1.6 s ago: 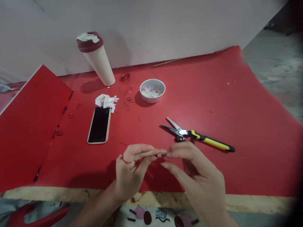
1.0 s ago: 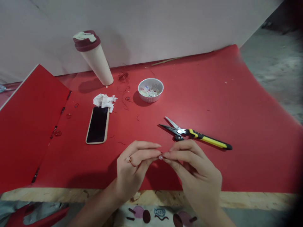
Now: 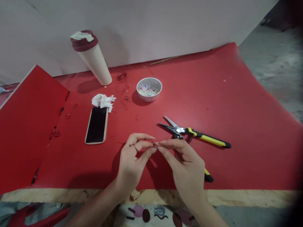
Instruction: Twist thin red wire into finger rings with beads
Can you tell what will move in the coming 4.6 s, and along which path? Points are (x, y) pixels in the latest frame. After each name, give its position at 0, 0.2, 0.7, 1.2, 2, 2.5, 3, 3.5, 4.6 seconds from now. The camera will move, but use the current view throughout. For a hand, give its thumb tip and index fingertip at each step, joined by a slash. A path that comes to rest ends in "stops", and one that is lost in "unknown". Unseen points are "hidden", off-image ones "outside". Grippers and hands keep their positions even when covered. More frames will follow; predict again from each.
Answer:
red wire ring with pale bead: (156, 145) (156, 145) (154, 147) (155, 147) (156, 146) (161, 147) (158, 151) (157, 151) (154, 155)
left hand: (153, 146)/(156, 150) (154, 147)/(157, 151) (153, 148)/(155, 153) (154, 147)/(156, 153) (153, 146)/(149, 134) (159, 153)/(154, 142) (159, 153)/(157, 159) (157, 152)/(153, 160) (164, 168)/(182, 143)
right hand: (160, 146)/(161, 145) (160, 147)/(161, 147) (157, 147)/(161, 146) (159, 145)/(160, 141) (159, 148)/(157, 148) (167, 149)/(163, 146) (165, 151)/(155, 148) (166, 154)/(154, 152) (154, 162)/(152, 151)

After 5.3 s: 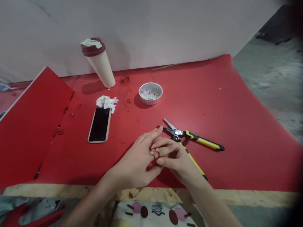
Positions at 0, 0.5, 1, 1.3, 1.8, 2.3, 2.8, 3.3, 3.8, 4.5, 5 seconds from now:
red wire ring with pale bead: (155, 152) (167, 141) (178, 132) (165, 132) (161, 131) (165, 133) (163, 134) (166, 136) (163, 134) (162, 137) (161, 140)
left hand: (162, 166)/(175, 136) (168, 161)/(181, 141) (163, 131)/(162, 135) (167, 135)/(163, 141) (158, 130)/(158, 136) (163, 132)/(161, 139) (162, 131)/(162, 140) (161, 133)/(163, 142) (164, 134)/(159, 140) (162, 135)/(159, 147) (161, 138)/(157, 146)
right hand: (155, 163)/(155, 148) (166, 145)/(166, 139) (177, 138)/(174, 130) (166, 133)/(165, 129) (165, 130)/(165, 135) (168, 132)/(166, 134) (167, 133)/(166, 138) (167, 137)/(169, 139) (166, 132)/(163, 135) (164, 134)/(165, 144) (163, 139)/(162, 149)

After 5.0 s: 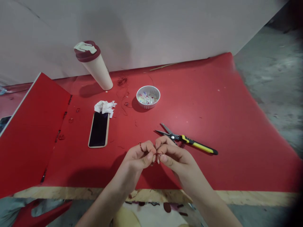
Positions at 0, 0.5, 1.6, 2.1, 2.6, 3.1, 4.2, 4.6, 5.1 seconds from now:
red wire ring with pale bead: (157, 153) (153, 151) (156, 150) (153, 153) (156, 156) (160, 160) (150, 144) (151, 142) (153, 147)
left hand: (156, 152)/(153, 159) (155, 148)/(152, 152) (143, 138)/(146, 151) (151, 146)/(149, 155) (156, 155)/(158, 155) (158, 161)/(160, 163) (146, 143)/(150, 145) (148, 143)/(150, 146) (149, 146)/(151, 148)
right hand: (158, 153)/(157, 163) (155, 154)/(155, 157) (162, 147)/(158, 151) (163, 148)/(153, 156) (164, 154)/(154, 158) (164, 164)/(159, 157) (152, 147)/(153, 147) (153, 144)/(154, 146) (157, 145)/(154, 148)

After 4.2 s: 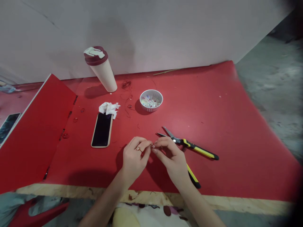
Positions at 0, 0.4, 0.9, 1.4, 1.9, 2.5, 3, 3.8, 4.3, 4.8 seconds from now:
red wire ring with pale bead: (153, 146) (153, 144) (155, 148) (156, 151) (156, 156) (156, 155) (154, 150) (156, 151) (156, 155) (155, 155)
left hand: (148, 145)/(152, 146) (151, 145)/(152, 147) (152, 148)/(154, 150) (155, 154)/(154, 155) (154, 155)/(154, 156) (155, 158)/(155, 160) (153, 153)/(153, 147) (149, 151)/(153, 153) (151, 154)/(153, 155) (149, 150)/(152, 155)
right hand: (155, 149)/(155, 149) (156, 146)/(156, 148) (159, 147)/(156, 150) (159, 149)/(155, 147) (156, 152)/(158, 155) (158, 153)/(155, 156) (156, 147)/(158, 149) (156, 151)/(156, 151) (159, 154)/(157, 158) (159, 155)/(153, 155)

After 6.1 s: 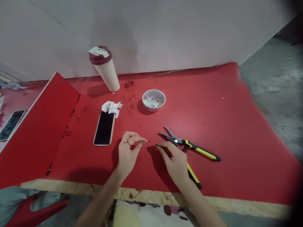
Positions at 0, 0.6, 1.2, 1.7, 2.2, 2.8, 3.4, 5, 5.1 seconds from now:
red wire ring with pale bead: (147, 141) (152, 144) (153, 147) (153, 146) (150, 142) (150, 144) (156, 144) (70, 131) (68, 131)
left hand: (143, 140)/(144, 142) (151, 145)/(149, 151) (152, 147)/(151, 153) (153, 149)/(153, 138) (132, 136)/(147, 130) (128, 140)/(143, 128) (152, 147)/(157, 140) (80, 130)/(81, 129) (78, 131)/(78, 130)
right hand: (159, 147)/(156, 147) (154, 144)/(155, 148) (155, 148)/(157, 152) (159, 146)/(155, 147) (155, 145)/(152, 143) (153, 149)/(153, 142) (162, 146)/(156, 143) unknown

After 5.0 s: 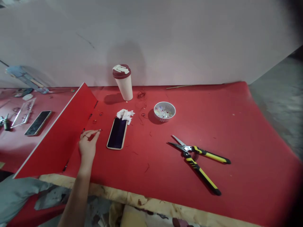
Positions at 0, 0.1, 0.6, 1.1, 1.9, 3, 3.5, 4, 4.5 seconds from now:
long strand of thin red wire: (142, 115) (142, 115) (142, 115) (142, 115) (142, 113) (160, 137) (159, 142) (160, 146) (162, 147)
left hand: (98, 132)/(98, 131) (96, 132)/(96, 132) (91, 141)/(93, 136) (95, 126)/(93, 126) (144, 105)/(142, 104) (161, 145)/(158, 147) (153, 143)/(148, 145) (151, 143)/(146, 147) (151, 149)/(152, 153)

